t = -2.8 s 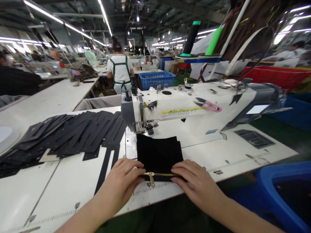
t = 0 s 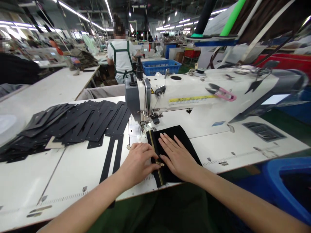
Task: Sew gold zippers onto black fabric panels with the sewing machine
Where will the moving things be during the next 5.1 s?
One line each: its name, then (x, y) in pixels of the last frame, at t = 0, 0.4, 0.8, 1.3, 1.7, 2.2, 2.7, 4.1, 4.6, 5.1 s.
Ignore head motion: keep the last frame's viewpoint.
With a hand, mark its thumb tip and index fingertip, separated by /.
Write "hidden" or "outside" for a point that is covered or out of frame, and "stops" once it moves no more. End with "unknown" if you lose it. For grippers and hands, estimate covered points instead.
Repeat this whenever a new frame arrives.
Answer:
black fabric panel with gold zipper: (173, 157) (173, 156) (173, 153) (173, 154) (170, 158) (174, 156) (173, 155) (174, 157) (169, 148) (170, 147)
black slotted strip: (112, 163) (112, 163) (112, 163) (111, 168) (113, 179) (146, 167) (152, 160) (153, 157) (150, 151) (150, 150)
left hand: (158, 167)/(159, 162) (161, 174)/(162, 173) (162, 176)/(154, 140) (124, 199)/(121, 148) (110, 186)/(121, 169) (134, 153)/(143, 145) (142, 148)/(146, 146) (142, 149)/(150, 143) (141, 139)/(147, 135) (141, 141)/(147, 135)
right hand: (162, 155)/(158, 140) (162, 155)/(158, 141) (158, 149)/(153, 136) (155, 149)/(150, 137) (157, 148)/(152, 138) (154, 150)/(147, 140) (155, 148)/(147, 136) (154, 152)/(146, 138) (154, 144)/(144, 133) (154, 144)/(145, 134)

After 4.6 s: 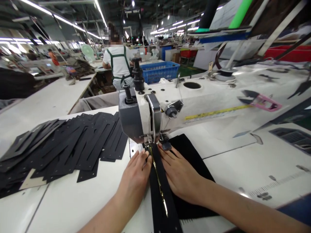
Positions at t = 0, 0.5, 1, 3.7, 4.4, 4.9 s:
black fabric panel with gold zipper: (186, 176) (186, 175) (185, 175) (188, 182) stops
left hand: (146, 166)/(154, 158) (146, 168)/(154, 158) (148, 167)/(154, 158) (129, 210)/(139, 208) outside (149, 231)/outside
right hand: (163, 170)/(150, 155) (164, 170)/(151, 156) (164, 170)/(151, 155) (237, 196)/(221, 183) (134, 173)/(137, 180) (138, 148)/(134, 157)

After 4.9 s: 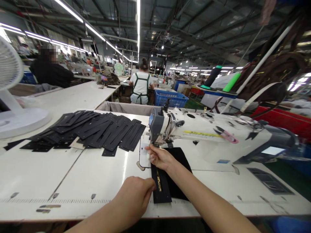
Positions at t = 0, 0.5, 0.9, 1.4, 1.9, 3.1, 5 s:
pink thread snips: (226, 135) (226, 135) (226, 135) (226, 135) (226, 135) (228, 132) (175, 221)
left hand: (151, 187)/(153, 194) (163, 183)/(167, 187) (152, 150)/(156, 142) (157, 151)/(160, 145) (151, 163)/(160, 157) (158, 215)/(167, 220) (164, 220)/(165, 220)
right hand: (150, 144)/(146, 149) (152, 145)/(153, 152) (160, 150)/(157, 154) (162, 150)/(159, 150) (166, 172)/(161, 171) (222, 134)/(228, 127) (178, 228)/(183, 221)

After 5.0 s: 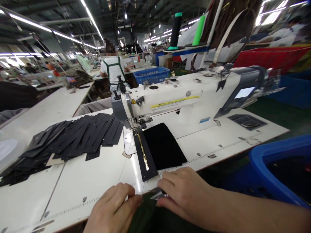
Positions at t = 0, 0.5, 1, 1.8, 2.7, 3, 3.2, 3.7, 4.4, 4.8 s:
pink thread snips: (160, 194) (198, 93) (198, 98) stops
right hand: (159, 201)/(163, 193) (194, 95)/(196, 90) (136, 174)/(127, 170) (134, 165)/(130, 157) (136, 166)/(131, 157) (141, 166)/(135, 158) (144, 160)/(138, 152) (147, 160)/(141, 151) (146, 136)/(144, 134) (140, 133)/(139, 133)

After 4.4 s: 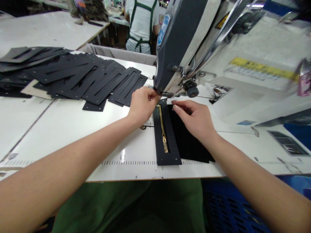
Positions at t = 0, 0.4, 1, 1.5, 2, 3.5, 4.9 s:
left hand: (158, 97)/(159, 99) (159, 97)/(160, 99) (158, 107)/(162, 101) (155, 165)/(161, 179) (147, 104)/(149, 108) (148, 101)/(152, 104) (150, 100)/(152, 105)
right hand: (174, 108)/(170, 104) (164, 101)/(161, 102) (168, 115)/(164, 116) (168, 152)/(162, 150) (148, 149)/(143, 137) (164, 130)/(161, 116) (160, 101)/(160, 102)

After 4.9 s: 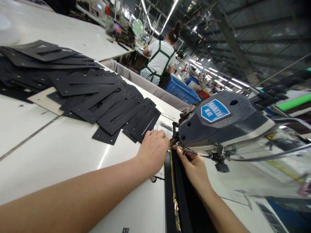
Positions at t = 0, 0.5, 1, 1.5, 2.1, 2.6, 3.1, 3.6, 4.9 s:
black fabric panel with gold zipper: (193, 201) (193, 201) (193, 201) (193, 201) (193, 201) (198, 201) (191, 193) (191, 187) (191, 184)
black slotted strip: (175, 191) (175, 191) (175, 191) (175, 191) (175, 191) (175, 191) (175, 192) (175, 184) (176, 178)
left hand: (167, 144)/(167, 148) (167, 145)/(167, 149) (168, 147)/(168, 151) (175, 151)/(174, 155) (175, 144)/(176, 148) (170, 170)/(176, 163) (173, 169)/(175, 162) (173, 171)/(175, 164) (173, 170)/(173, 162)
right hand: (177, 149)/(174, 147) (174, 152)/(173, 150) (176, 152)/(175, 155) (211, 226)/(208, 232) (209, 150)/(201, 138) (203, 153)/(198, 147) (181, 175)/(177, 156) (182, 177)/(178, 157) (182, 177)/(180, 155)

